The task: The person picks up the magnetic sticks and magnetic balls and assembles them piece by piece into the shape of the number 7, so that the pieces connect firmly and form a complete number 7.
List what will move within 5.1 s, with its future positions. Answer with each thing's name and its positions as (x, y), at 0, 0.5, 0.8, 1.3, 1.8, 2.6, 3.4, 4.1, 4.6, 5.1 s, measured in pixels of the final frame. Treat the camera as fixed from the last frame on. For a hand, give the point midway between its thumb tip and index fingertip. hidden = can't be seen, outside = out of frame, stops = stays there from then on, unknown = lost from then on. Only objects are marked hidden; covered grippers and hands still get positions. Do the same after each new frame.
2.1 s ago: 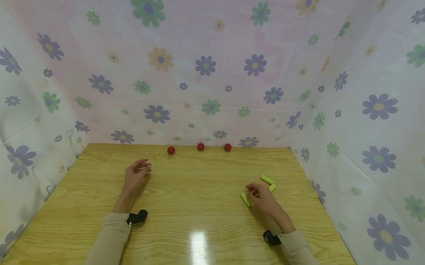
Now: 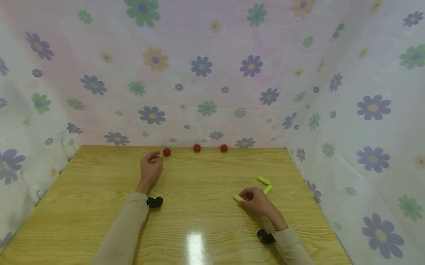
red magnetic ball: (167, 152) (167, 152) (168, 153) (164, 156) (162, 158) (159, 161) (164, 166) (169, 169) (172, 167) (173, 166)
short yellow-green magnetic stick: (240, 199) (240, 199) (239, 199) (239, 199) (240, 196) (239, 194) (233, 194) (230, 192) (227, 189) (225, 186)
left hand: (164, 155) (170, 153) (173, 152) (170, 155) (167, 156) (164, 160) (170, 165) (174, 168) (178, 167) (178, 166)
right hand: (243, 202) (242, 201) (243, 201) (243, 200) (244, 196) (243, 194) (238, 194) (236, 192) (233, 189) (232, 186)

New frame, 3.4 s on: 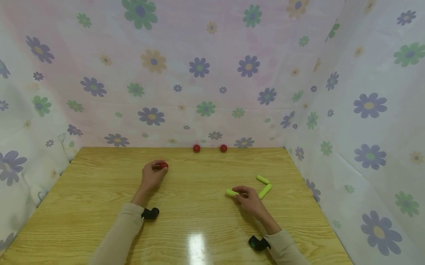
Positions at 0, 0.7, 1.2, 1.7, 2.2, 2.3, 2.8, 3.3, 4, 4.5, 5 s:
red magnetic ball: (164, 166) (169, 169) (172, 167) (173, 166) (173, 167) (173, 167) (173, 166) (175, 166) (178, 166) stops
short yellow-green magnetic stick: (232, 194) (229, 192) (226, 189) (224, 186) (222, 184) (222, 183) (219, 179) (215, 175) (211, 173) (207, 172) (203, 171)
left hand: (170, 166) (173, 168) (177, 167) (178, 166) (177, 167) (177, 167) (179, 166) (180, 166) (183, 166) stops
right hand: (238, 193) (235, 192) (232, 189) (232, 186) (229, 182) (228, 182) (225, 179) (221, 175) (216, 173) (213, 172) (209, 171)

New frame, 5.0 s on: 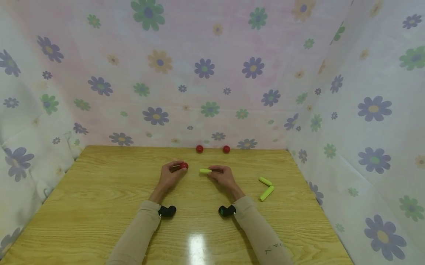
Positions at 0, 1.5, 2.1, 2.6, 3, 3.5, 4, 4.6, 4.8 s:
right hand: (212, 171) (206, 168) (206, 169) (206, 169) (208, 170) (213, 167) (215, 166) (218, 164) (220, 162)

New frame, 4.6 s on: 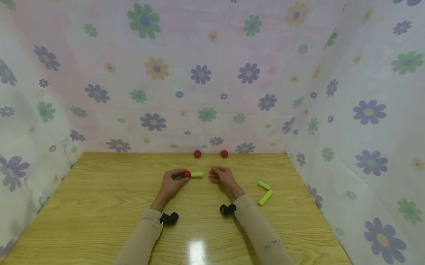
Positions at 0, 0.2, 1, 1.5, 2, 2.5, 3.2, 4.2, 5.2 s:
red magnetic ball: (224, 154) (224, 154) (224, 154) (225, 153) (225, 153) (225, 154) (221, 158) (216, 166) (212, 173)
right hand: (216, 169) (218, 167) (230, 156) (229, 152) (228, 153) (229, 154) (224, 156) (219, 166) (215, 173)

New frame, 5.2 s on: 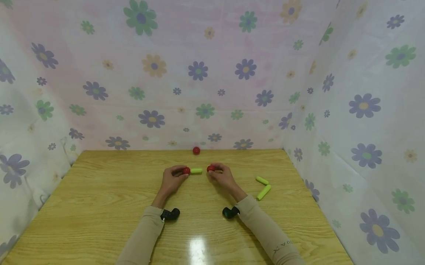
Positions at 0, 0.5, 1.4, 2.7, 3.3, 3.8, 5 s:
right hand: (214, 169) (212, 170) (212, 170) (209, 169) (210, 170) (211, 170) (218, 181)

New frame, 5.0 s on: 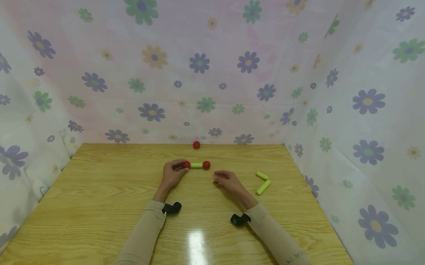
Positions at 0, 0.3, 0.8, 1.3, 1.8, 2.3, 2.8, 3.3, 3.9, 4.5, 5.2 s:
long yellow-green magnetic stick: (264, 187) (264, 187) (264, 187) (264, 187) (264, 187) (263, 188) (255, 189) (251, 187) (247, 186) stops
right hand: (218, 176) (222, 180) (235, 180) (259, 176) (267, 178) (270, 183) (265, 187) (259, 189) (253, 188) stops

